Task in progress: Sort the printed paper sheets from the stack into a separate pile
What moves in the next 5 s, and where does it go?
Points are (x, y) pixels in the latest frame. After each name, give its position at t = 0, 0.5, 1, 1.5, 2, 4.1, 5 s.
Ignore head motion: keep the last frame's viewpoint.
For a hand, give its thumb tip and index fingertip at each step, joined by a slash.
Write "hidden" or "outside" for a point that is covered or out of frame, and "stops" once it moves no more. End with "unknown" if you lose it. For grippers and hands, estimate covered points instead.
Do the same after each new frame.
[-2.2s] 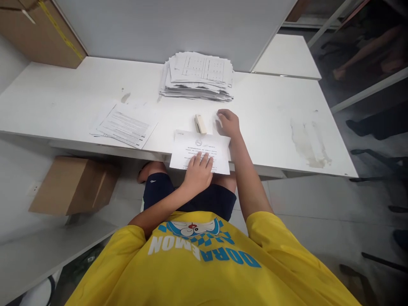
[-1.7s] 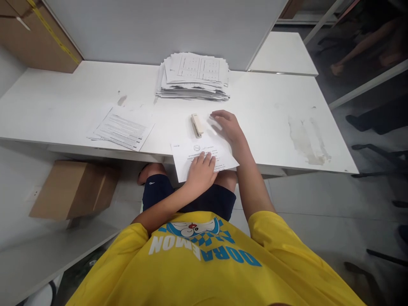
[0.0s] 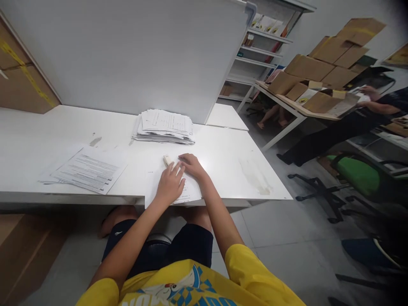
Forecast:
printed paper sheet with round emblem: (173, 186) (173, 179) (176, 178) (176, 179) (192, 194) (171, 125) (171, 125)
paper sheet with dense printed text: (89, 170) (89, 170) (89, 170) (89, 170) (89, 170) (150, 210) (175, 199)
left hand: (183, 178)/(184, 166) (177, 162)/(177, 155) (181, 156)/(180, 154) (174, 146)/(175, 149) (158, 153)/(161, 157) (157, 158)/(162, 156) (152, 156)/(157, 153)
right hand: (180, 161)/(177, 158) (177, 158)/(181, 150) (182, 156)/(183, 149) (193, 153)/(189, 154) (213, 202)/(204, 190) (162, 223)/(157, 223) (185, 215)/(179, 216)

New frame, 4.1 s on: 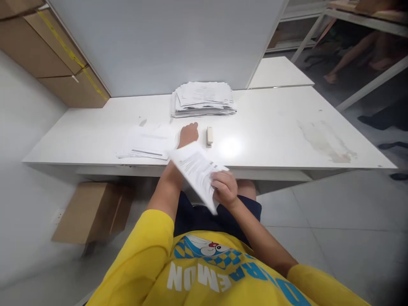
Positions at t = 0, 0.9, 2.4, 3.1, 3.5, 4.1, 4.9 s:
paper sheet with dense printed text: (199, 173) (220, 164) (218, 148) (228, 157) (215, 126) (200, 92) (205, 92)
white paper sheet with dark stripe: (152, 142) (152, 142) (152, 142) (152, 142) (152, 142) (152, 142) (146, 149)
left hand: (194, 130)/(199, 128) (190, 128)/(194, 125) (212, 138)/(213, 128) (209, 133)/(207, 120) (212, 138)/(208, 124) (210, 138)/(204, 124) (213, 141)/(209, 128)
right hand: (209, 185)/(205, 185) (230, 180)/(225, 181) (224, 165)/(220, 159) (237, 174)/(231, 165) unknown

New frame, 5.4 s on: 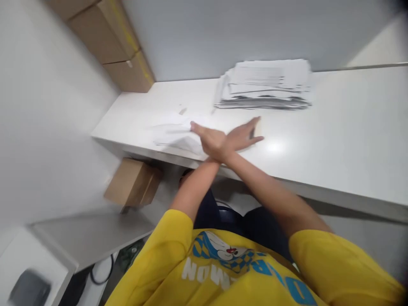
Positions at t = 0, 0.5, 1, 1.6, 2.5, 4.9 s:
small cream stapler: (256, 130) (260, 125) (263, 123) stops
white paper sheet with dark stripe: (191, 138) (269, 157) (268, 158) (268, 155) (271, 150) (275, 153)
left hand: (265, 136)/(261, 115) (259, 125)/(265, 113) (255, 121)/(260, 118) (253, 118)/(256, 121) (256, 120)/(253, 127) (250, 121)/(253, 123)
right hand: (196, 138)/(185, 132) (272, 181)/(263, 173) (271, 179)/(262, 170) (268, 179)/(260, 167) (259, 173)/(261, 160) (260, 171)/(263, 154)

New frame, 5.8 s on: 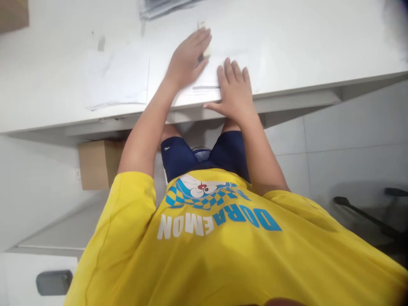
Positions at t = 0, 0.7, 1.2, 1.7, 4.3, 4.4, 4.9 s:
small cream stapler: (204, 43) (198, 38) (196, 45) (195, 47) (200, 42) stops
white paper sheet with dark stripe: (217, 72) (226, 85) outside outside outside stops
lightly printed white paper sheet: (119, 79) (119, 79) (119, 79) (119, 79) outside (249, 73) (219, 82)
left hand: (207, 58)/(214, 38) (196, 40)/(196, 15) (191, 42)/(193, 26) (188, 43)/(191, 30) (196, 42)/(198, 26) (190, 34)/(193, 21) (187, 28)/(188, 10)
right hand: (202, 102)/(217, 65) (237, 103)/(237, 77) outside outside (275, 99)/(262, 85) (243, 109)/(230, 102) (223, 108)/(210, 98)

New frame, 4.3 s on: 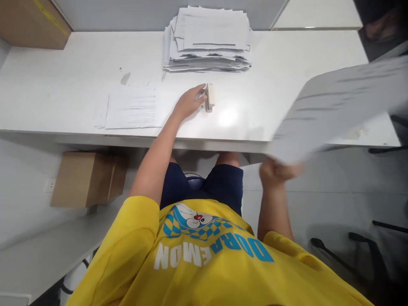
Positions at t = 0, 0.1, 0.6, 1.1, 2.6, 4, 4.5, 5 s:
small cream stapler: (210, 96) (210, 96) (210, 96) (204, 99) (204, 103) (210, 101) (211, 100) (208, 97)
lightly printed white paper sheet: (331, 106) (245, 125) (221, 125) (220, 117) hidden (210, 29) stops
printed white paper form: (131, 108) (131, 108) (131, 108) (131, 108) (131, 108) (132, 110) (277, 59) (232, 122)
left hand: (206, 96)/(208, 86) (202, 90)/(205, 83) (202, 87)/(203, 76) (212, 104)/(215, 92) (208, 108)/(212, 97) (212, 110)/(213, 91) (211, 109)/(213, 94) (206, 95)/(211, 85)
right hand: (264, 147)/(254, 135) (239, 150)/(229, 142) (222, 145)/(212, 135) (219, 135)/(213, 127) unknown

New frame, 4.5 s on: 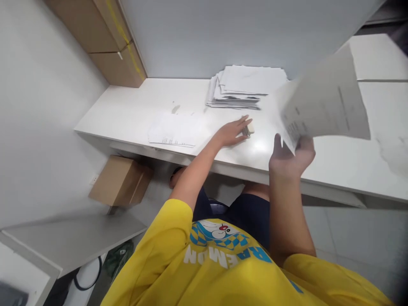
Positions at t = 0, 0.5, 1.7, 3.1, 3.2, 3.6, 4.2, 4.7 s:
small cream stapler: (248, 128) (246, 126) (241, 128) (237, 126) (238, 124) (242, 127) (244, 130) (247, 135)
printed white paper form: (322, 102) (269, 150) (263, 141) (261, 141) (260, 139) (263, 147) (335, 12) (253, 85)
left hand: (248, 137)/(250, 124) (244, 124)/(250, 117) (247, 134)/(245, 122) (244, 129)/(237, 113) (244, 129)/(238, 112) (246, 128)/(242, 116) (251, 135)/(250, 122) (258, 142)/(255, 126)
right hand: (288, 135)/(283, 121) (273, 163)/(270, 155) (255, 142)/(259, 131) (256, 139)/(255, 129) (257, 139)/(255, 128) (265, 147)/(262, 140) (280, 71)/(282, 64) (221, 110)/(231, 85)

